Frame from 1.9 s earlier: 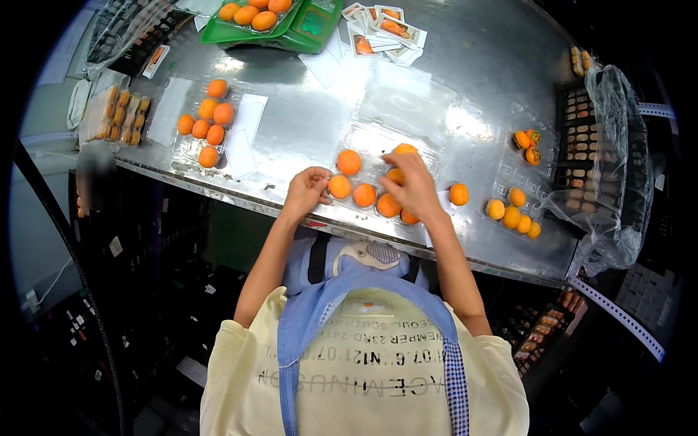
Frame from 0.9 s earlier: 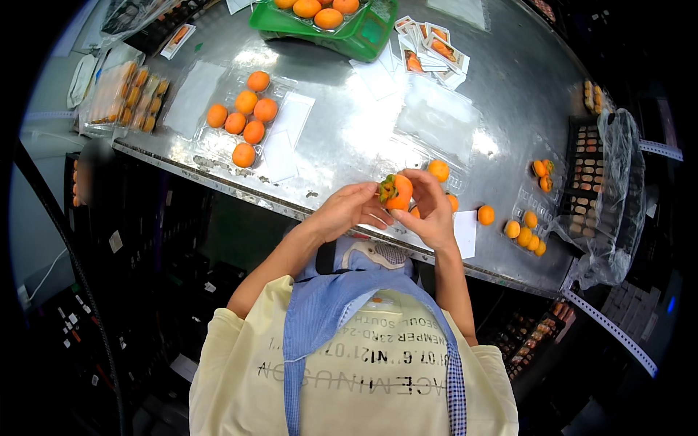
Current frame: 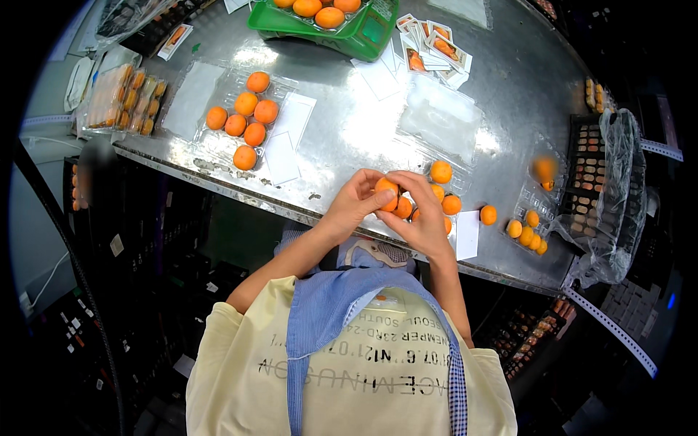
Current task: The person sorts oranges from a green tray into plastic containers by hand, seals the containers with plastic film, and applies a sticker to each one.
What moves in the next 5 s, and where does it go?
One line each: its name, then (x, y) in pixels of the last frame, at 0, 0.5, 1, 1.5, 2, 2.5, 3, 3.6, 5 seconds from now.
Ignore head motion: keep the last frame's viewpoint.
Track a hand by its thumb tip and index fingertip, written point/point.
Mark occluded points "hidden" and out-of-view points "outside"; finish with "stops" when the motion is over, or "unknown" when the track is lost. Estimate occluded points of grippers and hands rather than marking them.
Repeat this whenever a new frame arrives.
orange persimmon: (386, 193) (401, 191) (393, 190) (398, 191) (395, 194) (401, 192) (386, 182) (393, 191) (225, 95)
left hand: (382, 183)/(388, 178) (383, 180)/(396, 181) (370, 171)/(383, 176) (374, 174)/(383, 172) (400, 213)/(389, 172) (391, 210)/(394, 181) (370, 171)/(390, 165) (375, 174)/(393, 180) (230, 99)/(218, 88)
right hand: (382, 216)/(393, 174) (394, 210)/(409, 175) (390, 208)/(400, 174) (391, 208)/(406, 174) (393, 212)/(406, 180) (391, 197)/(396, 173) (411, 189)/(408, 175) (386, 205)/(401, 172) (400, 185)/(403, 164)

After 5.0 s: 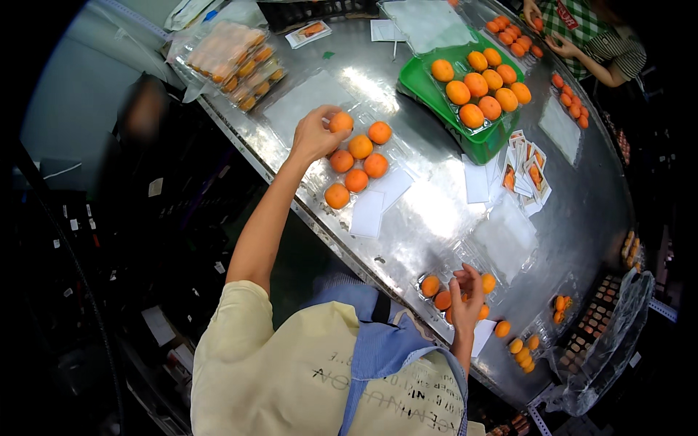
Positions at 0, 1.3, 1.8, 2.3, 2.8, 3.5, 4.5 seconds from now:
yellow-orange persimmon: (479, 300) (479, 300) (474, 300) (472, 307) (470, 304) (461, 293) (451, 278)
left hand: (348, 132)/(338, 113) (382, 164)/(388, 153) (420, 241)/(428, 238) (426, 263)/(434, 257) (457, 315)/(476, 288) (446, 305)/(463, 274) (444, 293)/(459, 266)
right hand: (453, 281)/(463, 265) (489, 311)/(497, 303) (460, 302)/(478, 292) (461, 306)/(474, 301) (481, 298)/(463, 297) (473, 293)/(458, 290) (459, 284)/(458, 271)

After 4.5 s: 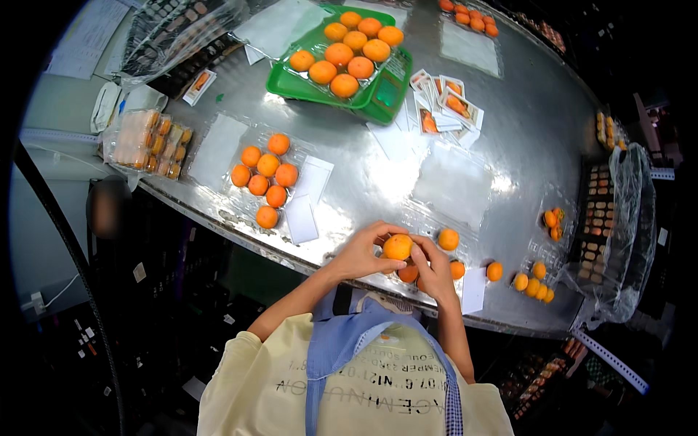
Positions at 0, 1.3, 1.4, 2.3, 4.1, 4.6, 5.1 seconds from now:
yellow-orange persimmon: (398, 247) (313, 50) (313, 50) (313, 50) (312, 46) (393, 151) (404, 220)
left hand: (399, 264)/(405, 231) (307, 55)/(310, 42) (308, 44)/(309, 35) (276, 44)/(275, 41) (313, 54)/(314, 34) (384, 166)/(403, 139) (394, 234)/(420, 218)
right hand: (412, 249)/(409, 237) (432, 231)/(431, 223) (433, 232)/(432, 223) (430, 232)/(431, 223) (427, 230)/(428, 221) (412, 207)/(423, 176) (412, 239)/(412, 209)

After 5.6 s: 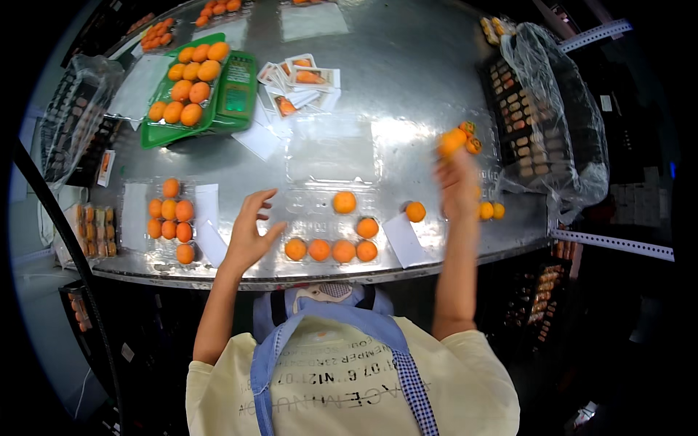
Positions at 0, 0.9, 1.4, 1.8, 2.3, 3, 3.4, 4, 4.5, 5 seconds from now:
orange persimmon: (344, 251) (344, 251) (380, 233) (383, 242) (384, 250) (362, 246) (363, 251) (602, 155) hidden hidden
left hand: (283, 227)/(275, 193) (313, 211)/(312, 212) (318, 219)/(314, 210) (381, 251)/(381, 225) (379, 260)/(384, 236) (342, 222)/(369, 239) (339, 222)/(368, 235) (337, 230)/(343, 229) (312, 230)/(315, 227) (308, 234)/(309, 229)
right hand: (458, 148)/(448, 140) (388, 232)/(385, 211) (381, 243)/(380, 216) (383, 256)/(394, 222) (388, 234)/(374, 233) (385, 225)/(376, 222) (364, 264)/(359, 233) (592, 145)/(606, 148) (403, 217)/(405, 199) (330, 247)/(325, 227)

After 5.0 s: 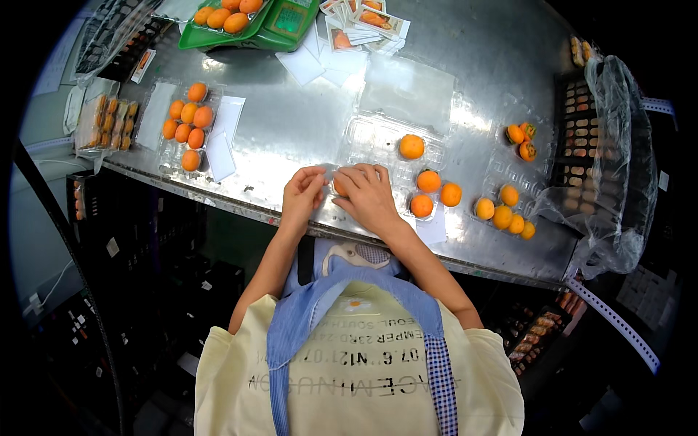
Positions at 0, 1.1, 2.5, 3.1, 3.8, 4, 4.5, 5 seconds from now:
yellow-orange persimmon: (411, 146) (388, 183) (259, 26) outside outside stops
left hand: (321, 176)/(324, 171) (384, 198)/(376, 169) (257, 165)/(264, 163) (254, 184)/(253, 184) (253, 185)/(255, 185) (257, 185)/(258, 186) (255, 182)/(256, 183) (249, 177)/(255, 179)
right hand: (340, 197)/(341, 173) (386, 199)/(391, 168) (260, 43)/(273, 12) (229, 3)/outside (389, 62)/(392, 57) (437, 141)/(439, 137) (450, 190)/(450, 187) (444, 206)/(453, 200)

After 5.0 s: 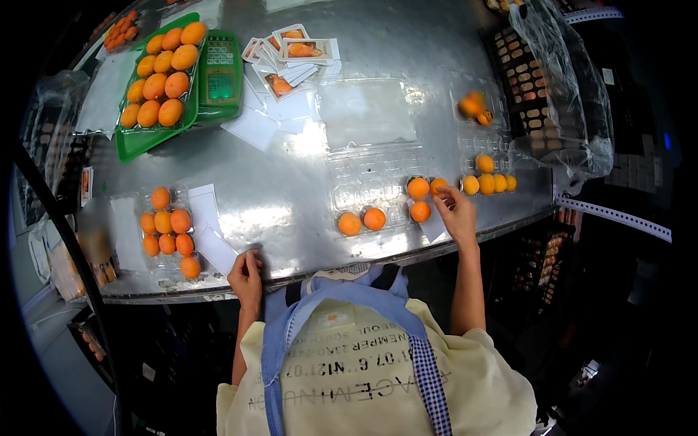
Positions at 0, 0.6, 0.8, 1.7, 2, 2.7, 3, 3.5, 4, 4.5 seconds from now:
orange persimmon: (418, 187) (418, 187) (417, 188) (370, 191) (341, 222) (345, 205) (424, 187) (416, 185) (416, 185) hidden
small orange persimmon: (438, 186) (438, 186) (438, 186) (438, 186) (438, 186) (438, 186) (438, 187) (437, 187) (450, 181) (429, 176)
clear plastic clamshell container: (375, 154) (375, 154) (375, 154) (375, 154) (375, 154) (375, 154) (375, 154) (375, 154) (379, 149) (403, 143)
left hand: (250, 254)/(256, 252) (263, 250)/(267, 249) (267, 248)/(269, 245) (312, 232)/(298, 208) (343, 239)/(335, 207) (325, 238)/(315, 209) (313, 229)/(309, 212) (326, 234)/(324, 221) (337, 226)/(336, 216) (358, 214)/(356, 199)
right hand: (434, 199)/(439, 189) (421, 196)/(426, 176) (423, 196)/(428, 176) (371, 201)/(375, 180) (345, 222)/(341, 209) (344, 217)/(351, 192) (414, 195)/(431, 178) (440, 195)/(443, 176) (441, 190)/(455, 170) (423, 187)/(437, 165)

